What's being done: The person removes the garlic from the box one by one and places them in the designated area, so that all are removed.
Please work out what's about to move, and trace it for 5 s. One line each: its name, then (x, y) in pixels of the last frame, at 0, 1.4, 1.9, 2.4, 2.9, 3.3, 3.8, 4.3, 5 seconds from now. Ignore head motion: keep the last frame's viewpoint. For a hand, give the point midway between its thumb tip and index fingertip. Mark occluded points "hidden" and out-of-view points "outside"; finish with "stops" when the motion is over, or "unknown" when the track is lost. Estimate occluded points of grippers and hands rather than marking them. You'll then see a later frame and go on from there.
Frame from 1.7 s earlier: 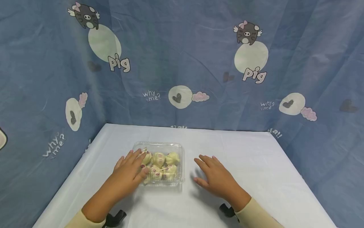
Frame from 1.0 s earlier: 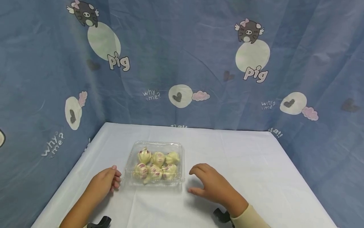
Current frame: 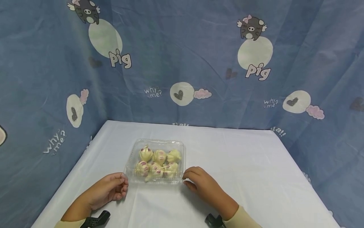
clear plastic clamshell box: (156, 161) (157, 162) (156, 161) (156, 160) (157, 159) (158, 156) stops
left hand: (119, 181) (120, 179) (119, 180) (120, 180) (120, 171) (122, 163) stops
right hand: (176, 180) (177, 177) (177, 171) (178, 159) (179, 142) (180, 132) (178, 129) (177, 135) (178, 138)

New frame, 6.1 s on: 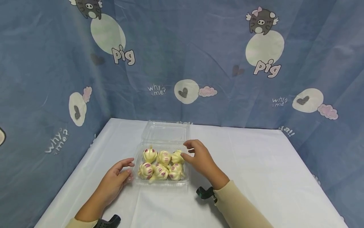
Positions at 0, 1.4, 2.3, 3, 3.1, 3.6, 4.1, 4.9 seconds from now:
purple-streaked garlic bulb: (177, 157) (178, 156) (178, 156) (182, 154) (183, 153) (190, 150) (199, 149) (212, 151)
right hand: (174, 149) (173, 157) (175, 155) (181, 151) (182, 151) (189, 148) (198, 147) (211, 150)

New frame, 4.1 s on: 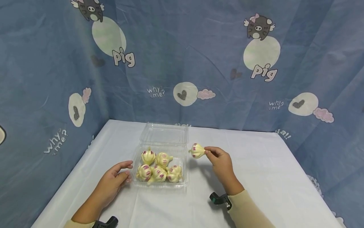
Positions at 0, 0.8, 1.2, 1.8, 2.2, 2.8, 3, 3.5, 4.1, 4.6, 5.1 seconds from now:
purple-streaked garlic bulb: (197, 151) (210, 152) (217, 153) (226, 152) (233, 153) (239, 154) (239, 155) (237, 157) (236, 159) (234, 161) (234, 161)
right hand: (196, 149) (209, 152) (217, 152) (226, 151) (232, 152) (239, 154) (239, 154) (237, 154) (234, 155) (233, 150) (207, 158)

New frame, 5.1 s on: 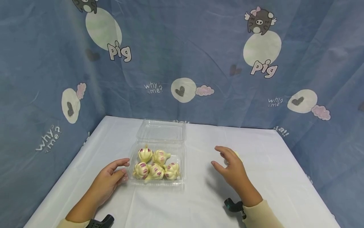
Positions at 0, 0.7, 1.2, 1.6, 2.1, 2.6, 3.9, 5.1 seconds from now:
right hand: (205, 155) (184, 164) (172, 165) (167, 167) (166, 167) (165, 170) (166, 171) (168, 165)

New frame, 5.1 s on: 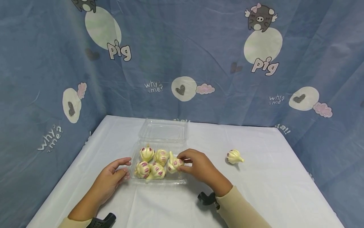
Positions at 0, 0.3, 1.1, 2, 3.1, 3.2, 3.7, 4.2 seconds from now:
purple-streaked garlic bulb: (175, 164) (178, 163) (191, 160) (209, 155) (229, 149) (231, 149) (242, 148) (250, 148)
right hand: (169, 164) (172, 163) (186, 160) (204, 156) (224, 151) (226, 150) (237, 150) (247, 149)

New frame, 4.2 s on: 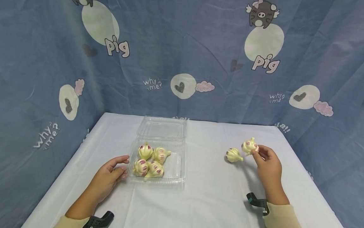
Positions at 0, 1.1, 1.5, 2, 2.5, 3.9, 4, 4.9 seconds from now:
purple-streaked garlic bulb: (250, 147) (248, 156) stops
right hand: (247, 148) (244, 154) (242, 154) (245, 152) (248, 148) (185, 160) (181, 160) (160, 165)

